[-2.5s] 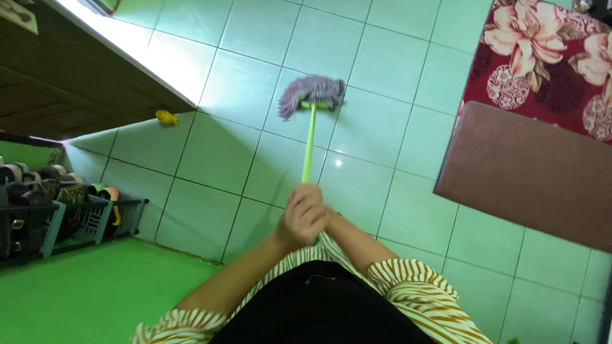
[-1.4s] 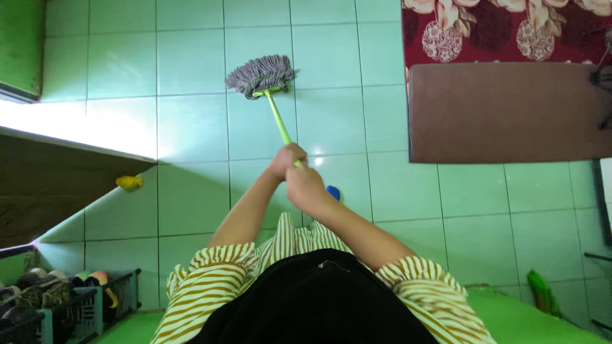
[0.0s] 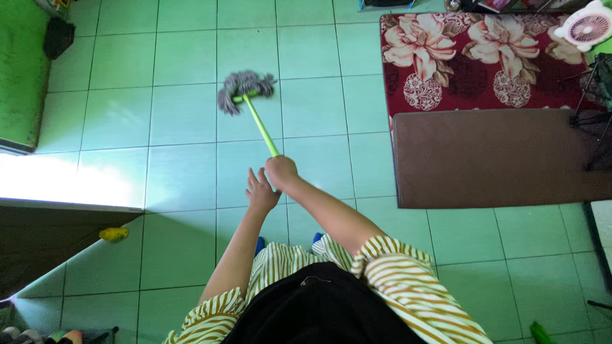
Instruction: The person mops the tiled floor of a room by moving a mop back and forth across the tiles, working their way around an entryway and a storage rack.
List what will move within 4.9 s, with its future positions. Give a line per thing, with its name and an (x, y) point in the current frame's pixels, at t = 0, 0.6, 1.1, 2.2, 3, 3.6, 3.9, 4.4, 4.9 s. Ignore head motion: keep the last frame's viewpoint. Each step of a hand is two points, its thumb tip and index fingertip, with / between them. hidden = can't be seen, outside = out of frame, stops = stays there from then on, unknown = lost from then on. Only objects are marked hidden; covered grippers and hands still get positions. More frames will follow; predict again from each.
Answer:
string mop with lime green handle: (259, 122) (277, 164) (270, 143) (281, 148) (288, 153) (287, 137) (286, 122) (293, 153) (289, 148)
left hand: (282, 191)/(261, 168) (291, 187)/(283, 194) (286, 173)/(283, 167) (287, 191)/(286, 188) (284, 183)/(281, 183) (304, 180)/(302, 177) (295, 195)/(282, 156) (300, 201)/(291, 212) (291, 213)/(289, 211)
right hand: (270, 176)/(273, 176) (282, 227)/(285, 217) (270, 189)/(277, 191) (269, 209)/(279, 212) (265, 220)/(274, 216) (291, 187)/(296, 188) (289, 170)/(290, 159) (301, 208)/(291, 199) (271, 225)/(264, 214)

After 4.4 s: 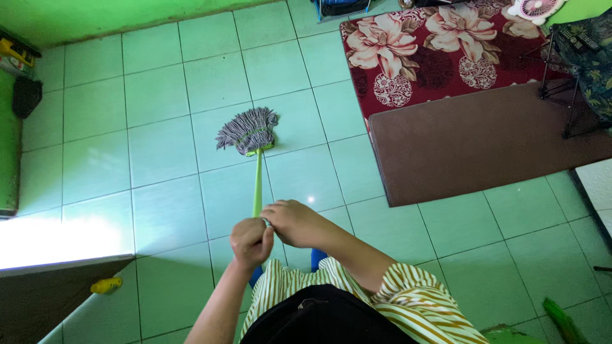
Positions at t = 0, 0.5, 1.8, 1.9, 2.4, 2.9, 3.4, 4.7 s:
string mop with lime green handle: (258, 178) (257, 171) (252, 159) (250, 151) (247, 146) (255, 182) (251, 151) (251, 145)
left hand: (271, 226)/(264, 238) (273, 235)/(270, 233) (267, 229)/(263, 215) (264, 216)/(259, 203) (257, 208)/(250, 197) (259, 249)/(253, 233) (263, 199)/(256, 188) (269, 215)/(261, 202)
right hand: (276, 231)/(264, 224) (244, 256)/(236, 246) (231, 271)/(234, 246) (234, 253)/(238, 236) (237, 240)/(229, 226) (226, 291)/(219, 277) (250, 216)/(242, 215) (243, 235)/(248, 234)

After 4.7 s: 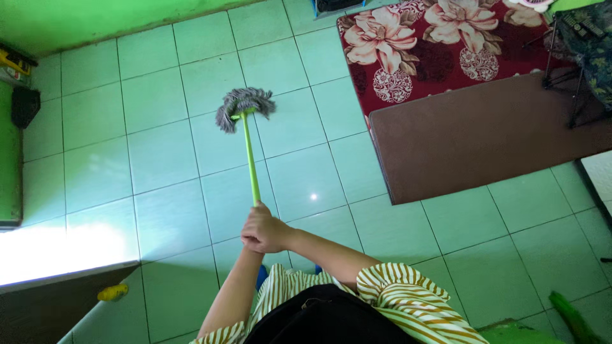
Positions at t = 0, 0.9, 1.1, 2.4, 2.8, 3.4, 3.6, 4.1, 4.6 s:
string mop with lime green handle: (250, 151) (261, 188) (257, 164) (272, 178) (255, 141) (259, 171) (291, 202) (274, 202) (201, 151)
left hand: (271, 219)/(263, 207) (274, 268)/(265, 249) (280, 233)/(272, 217) (311, 235)/(308, 220) (294, 228)/(267, 202) (289, 212)/(265, 181) (343, 221)/(330, 224) (321, 222)/(315, 225) (242, 258)/(225, 239)
right hand: (245, 244)/(250, 242) (242, 312)/(238, 291) (248, 269)/(245, 257) (296, 227)/(297, 215) (276, 174)/(279, 176) (303, 232)/(300, 226) (358, 263)/(355, 255) (328, 259)/(319, 242) (239, 198)/(238, 197)

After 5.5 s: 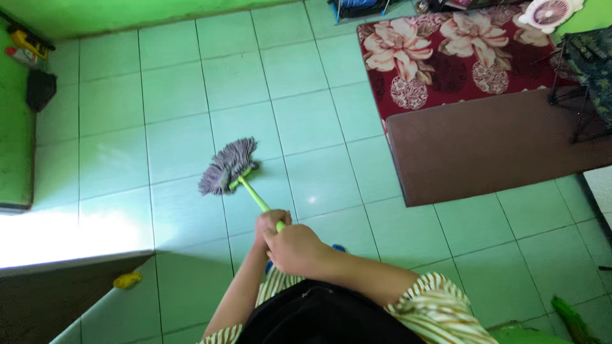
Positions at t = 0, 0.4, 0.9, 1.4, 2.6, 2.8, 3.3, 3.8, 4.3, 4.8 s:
string mop with lime green handle: (254, 195) (215, 154) (221, 183) (249, 198) (242, 218) (229, 209) (177, 178) (204, 210) (205, 207) (159, 189)
left hand: (289, 212)/(284, 219) (254, 241)/(236, 224) (259, 213)/(240, 201) (288, 206)/(282, 215) (270, 226)/(266, 234) (259, 218)/(256, 226) (229, 255)/(196, 243) (237, 240)/(239, 232) (254, 233)/(249, 244) (222, 244)/(191, 235)
right hand: (272, 255)/(274, 235) (246, 190)/(247, 190) (254, 249)/(254, 247) (279, 240)/(277, 221) (276, 271)/(274, 260) (266, 257)/(264, 248) (223, 207)/(221, 205) (244, 264)/(243, 258) (251, 264)/(271, 256) (194, 228)/(197, 228)

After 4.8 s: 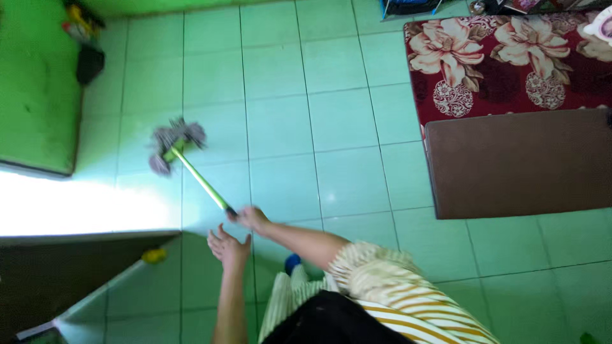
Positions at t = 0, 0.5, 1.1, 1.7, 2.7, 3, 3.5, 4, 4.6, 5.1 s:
string mop with lime green handle: (197, 175) (214, 180) (269, 201) (184, 147) (146, 131) (113, 113) (166, 125) (195, 143) (123, 171) (211, 137)
left hand: (250, 236)/(221, 223) (271, 242)/(244, 220) (334, 231)/(327, 237) (258, 245)/(233, 234) (222, 158)/(190, 149) (229, 185)/(200, 184) (235, 130)/(211, 129) (254, 132)/(249, 133) (228, 190)/(202, 199) (278, 105)/(275, 108)
right hand: (226, 217)/(228, 217) (270, 226)/(268, 235) (340, 259)/(336, 263) (248, 166)/(246, 170) (208, 140)/(205, 146) (156, 115)/(157, 123) (254, 121)/(258, 131) (282, 98)/(284, 107) (196, 176)/(200, 182) (301, 73)/(305, 77)

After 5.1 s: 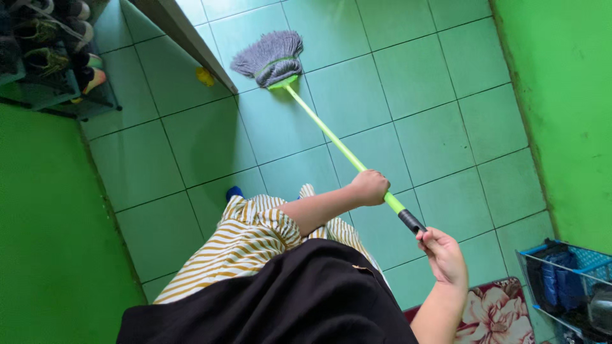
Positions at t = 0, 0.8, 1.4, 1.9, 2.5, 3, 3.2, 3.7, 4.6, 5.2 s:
string mop with lime green handle: (327, 132) (266, 2) (334, 33) outside outside (345, 19) (326, 27) outside outside (331, 12)
left hand: (379, 198)/(376, 194) (298, 127)/(285, 102) (399, 74)/(393, 67) (333, 36)/(332, 32) (308, 72)/(279, 49) (432, 34)/(423, 28) (406, 46)/(401, 43) (309, 79)/(284, 50) (427, 34)/(406, 41) (371, 77)/(371, 68)
right hand: (418, 233)/(414, 237) (312, 59)/(308, 64) (490, 64)/(478, 76) (394, 35)/(391, 42) (326, 54)/(323, 60) (534, 10)/(521, 27) (501, 31)/(487, 49) (300, 29)/(299, 40) (509, 8)/(490, 17) (432, 68)/(414, 78)

